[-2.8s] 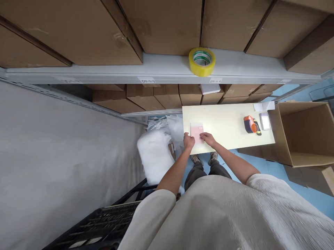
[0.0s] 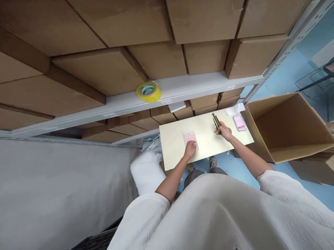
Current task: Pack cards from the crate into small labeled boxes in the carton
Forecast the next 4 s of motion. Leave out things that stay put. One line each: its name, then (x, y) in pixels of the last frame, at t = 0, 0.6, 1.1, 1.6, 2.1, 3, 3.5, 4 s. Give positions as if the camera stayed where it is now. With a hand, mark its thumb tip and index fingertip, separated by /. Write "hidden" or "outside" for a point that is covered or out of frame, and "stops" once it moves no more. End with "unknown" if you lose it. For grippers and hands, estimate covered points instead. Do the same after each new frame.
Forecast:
black and yellow utility knife: (217, 123) (185, 141) (183, 138) (186, 151) (187, 155) (194, 137) (211, 86) (206, 80)
left hand: (195, 146)/(196, 143) (175, 155)/(176, 151) (175, 157)/(177, 152) (175, 158)/(177, 152) (174, 158)/(177, 153) (173, 159)/(176, 155) (174, 157)/(175, 153) (177, 155)/(177, 151)
right hand: (217, 127)/(215, 126) (188, 143)/(190, 146) (185, 139)/(186, 141) (191, 153)/(192, 156) (191, 155)/(195, 160) (197, 134)/(198, 140) (213, 90)/(214, 86) (211, 82)/(209, 80)

